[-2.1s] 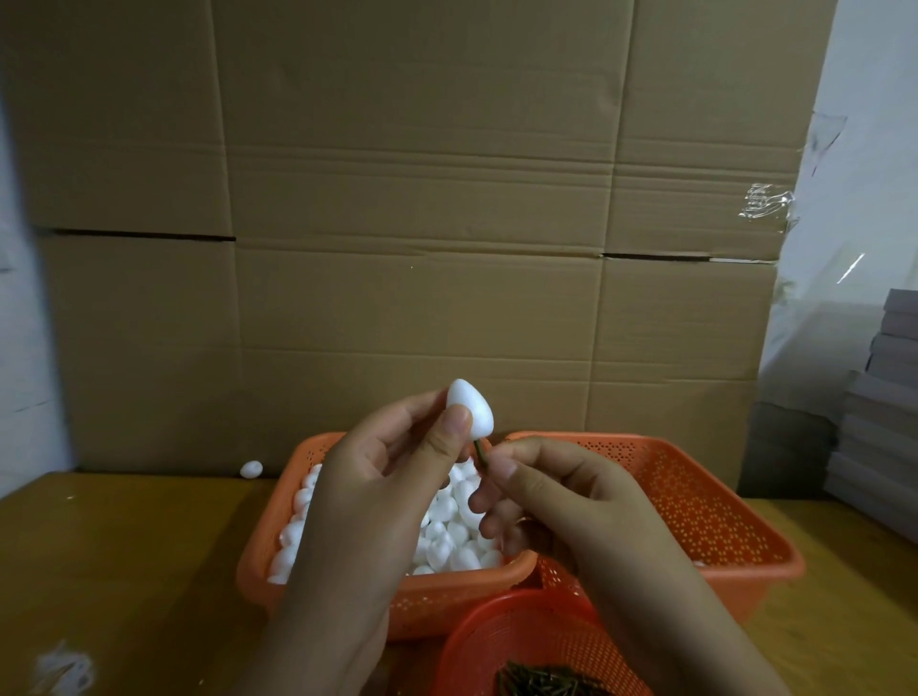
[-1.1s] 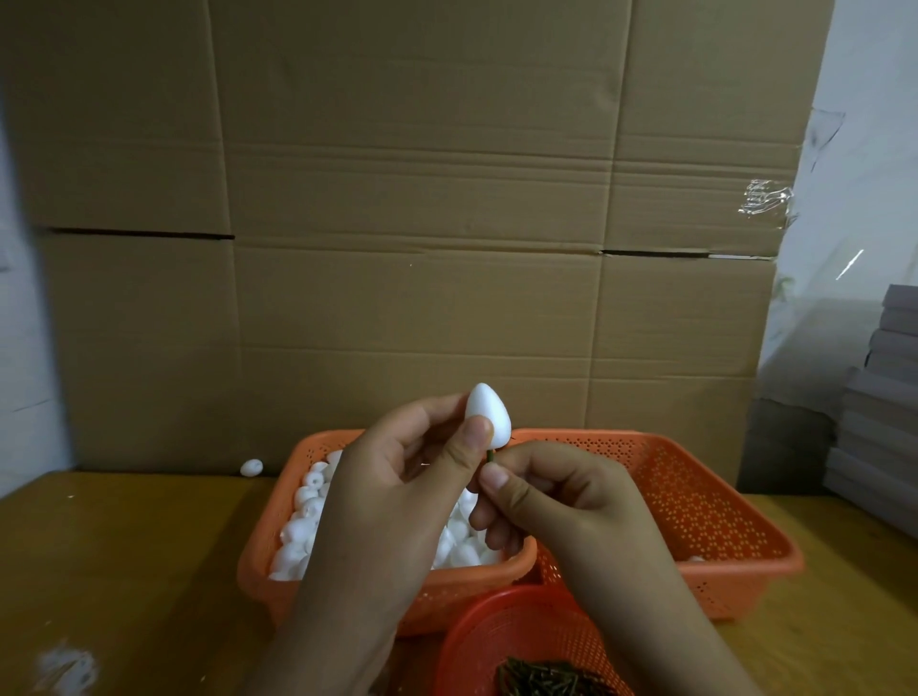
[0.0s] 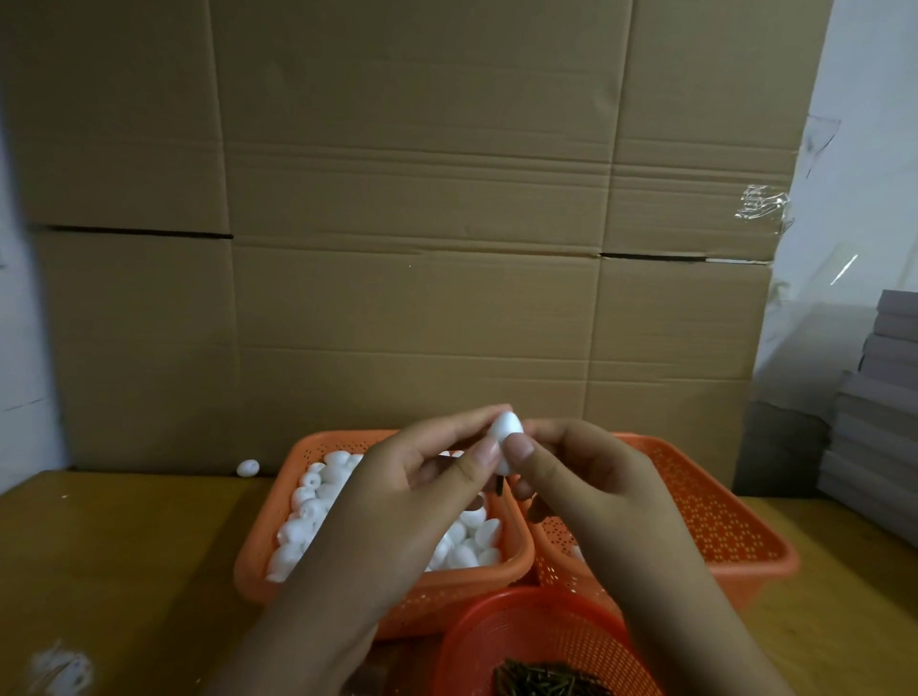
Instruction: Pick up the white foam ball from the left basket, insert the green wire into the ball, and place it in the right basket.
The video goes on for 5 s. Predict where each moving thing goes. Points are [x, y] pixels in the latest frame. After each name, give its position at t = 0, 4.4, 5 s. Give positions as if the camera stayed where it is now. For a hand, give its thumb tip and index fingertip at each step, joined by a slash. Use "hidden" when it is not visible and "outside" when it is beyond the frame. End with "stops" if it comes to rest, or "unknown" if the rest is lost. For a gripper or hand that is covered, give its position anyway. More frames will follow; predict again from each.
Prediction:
white foam ball: [505, 439] [571, 533] [571, 533]

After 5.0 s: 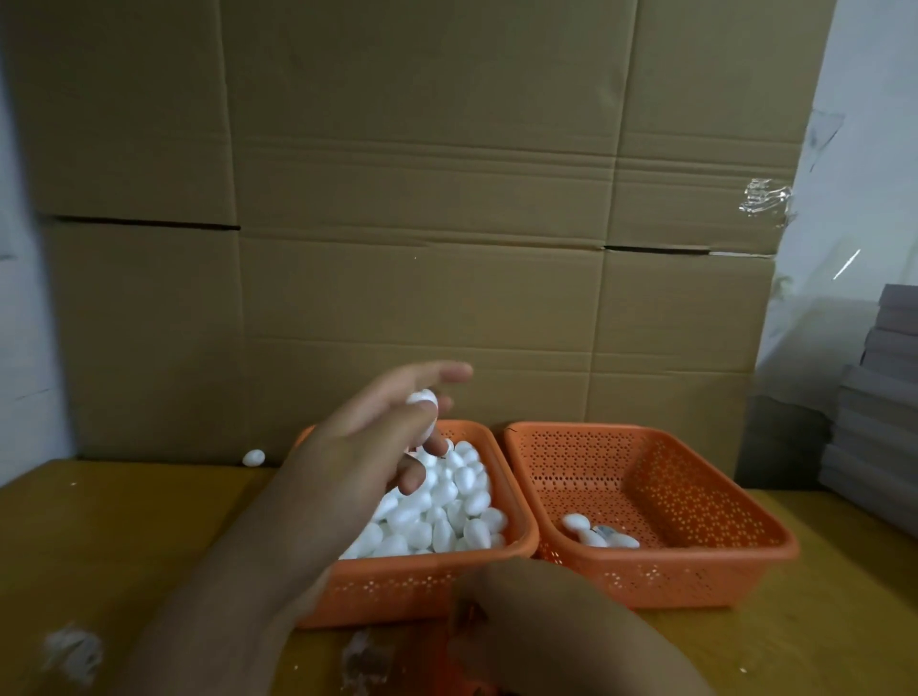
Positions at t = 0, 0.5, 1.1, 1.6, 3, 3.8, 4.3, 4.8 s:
white foam ball: hidden hidden hidden [407, 376] [386, 427] [451, 474] [478, 476] [496, 501]
short green wire: hidden hidden hidden hidden hidden [572, 500] [618, 488] [562, 486]

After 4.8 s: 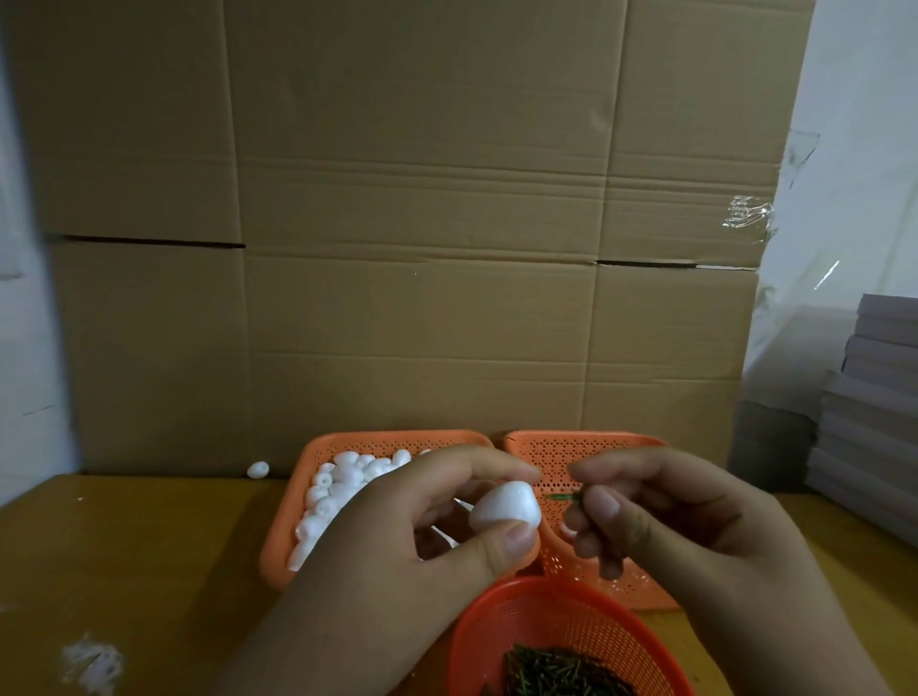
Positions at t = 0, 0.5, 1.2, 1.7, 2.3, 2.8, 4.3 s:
white foam ball: [506, 511] [514, 516] [501, 509] [517, 526] [519, 489] [525, 480] [629, 578]
short green wire: [565, 497] [556, 513] [553, 523] hidden hidden hidden hidden
left hand: [543, 556]/[553, 477] [560, 558]/[569, 481] [542, 551]/[536, 467] [551, 565]/[561, 494] [542, 544]/[537, 463] [544, 490]/[552, 464] [417, 518]/[417, 504]
right hand: [592, 531]/[559, 489] [568, 546]/[547, 511] [582, 555]/[562, 516] [555, 553]/[544, 525] [556, 541]/[539, 531] [520, 550]/[507, 561] [621, 504]/[620, 459]

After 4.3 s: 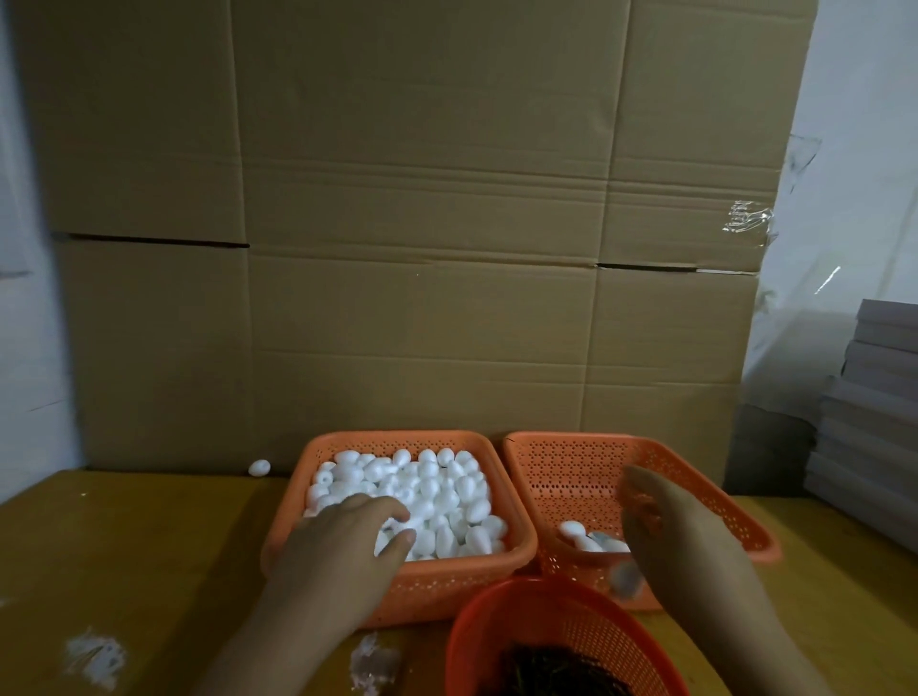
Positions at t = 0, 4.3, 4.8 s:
white foam ball: [625, 578] [646, 509] [646, 509]
left hand: [416, 516]/[417, 502] [434, 494]/[466, 438] [462, 456]/[463, 455]
right hand: [618, 505]/[617, 460] [569, 647]/[563, 629] [533, 666]/[513, 671]

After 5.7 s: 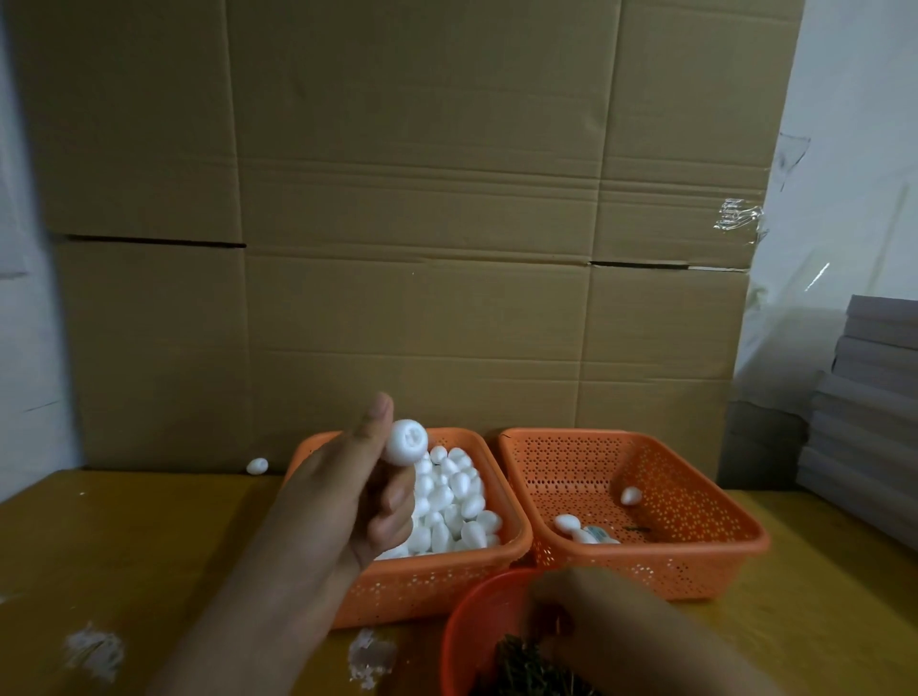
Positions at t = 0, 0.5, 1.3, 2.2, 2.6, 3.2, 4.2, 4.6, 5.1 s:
white foam ball: [404, 442] [444, 447] [500, 489] [506, 467] [512, 465] [517, 472] [609, 480] [595, 529] hidden
short green wire: hidden [517, 543] [542, 482] [523, 501] hidden hidden hidden hidden hidden
left hand: [396, 403]/[419, 468] [454, 461]/[453, 424] [515, 504]/[513, 462] [527, 502]/[509, 440] [515, 494]/[521, 454] [519, 496]/[521, 456] [412, 492]/[425, 481] [386, 512]/[391, 505] [397, 507]/[402, 503]
right hand: [524, 620]/[505, 607] [516, 556]/[514, 548] [576, 496]/[557, 483] [524, 528]/[509, 515] [506, 539]/[491, 548] [518, 532]/[495, 536] [605, 466]/[605, 462] [586, 502]/[583, 492] [478, 508]/[473, 511]

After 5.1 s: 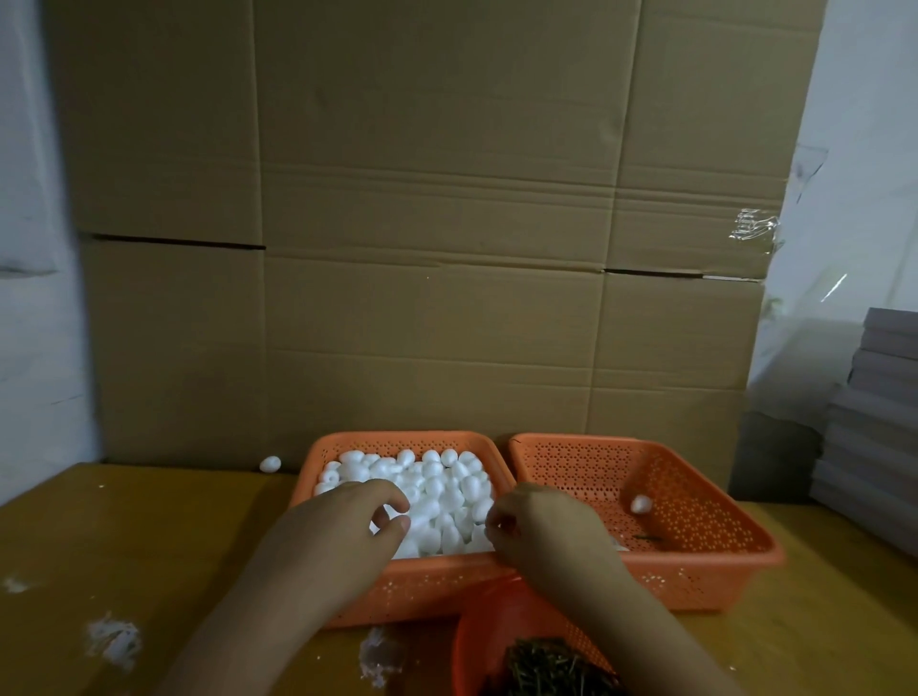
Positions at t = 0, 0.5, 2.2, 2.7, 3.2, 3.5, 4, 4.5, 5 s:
white foam ball: hidden hidden hidden hidden hidden [483, 469] [473, 457] [467, 451] [499, 466]
right hand: [490, 511]/[484, 514] [470, 512]/[474, 473] unknown

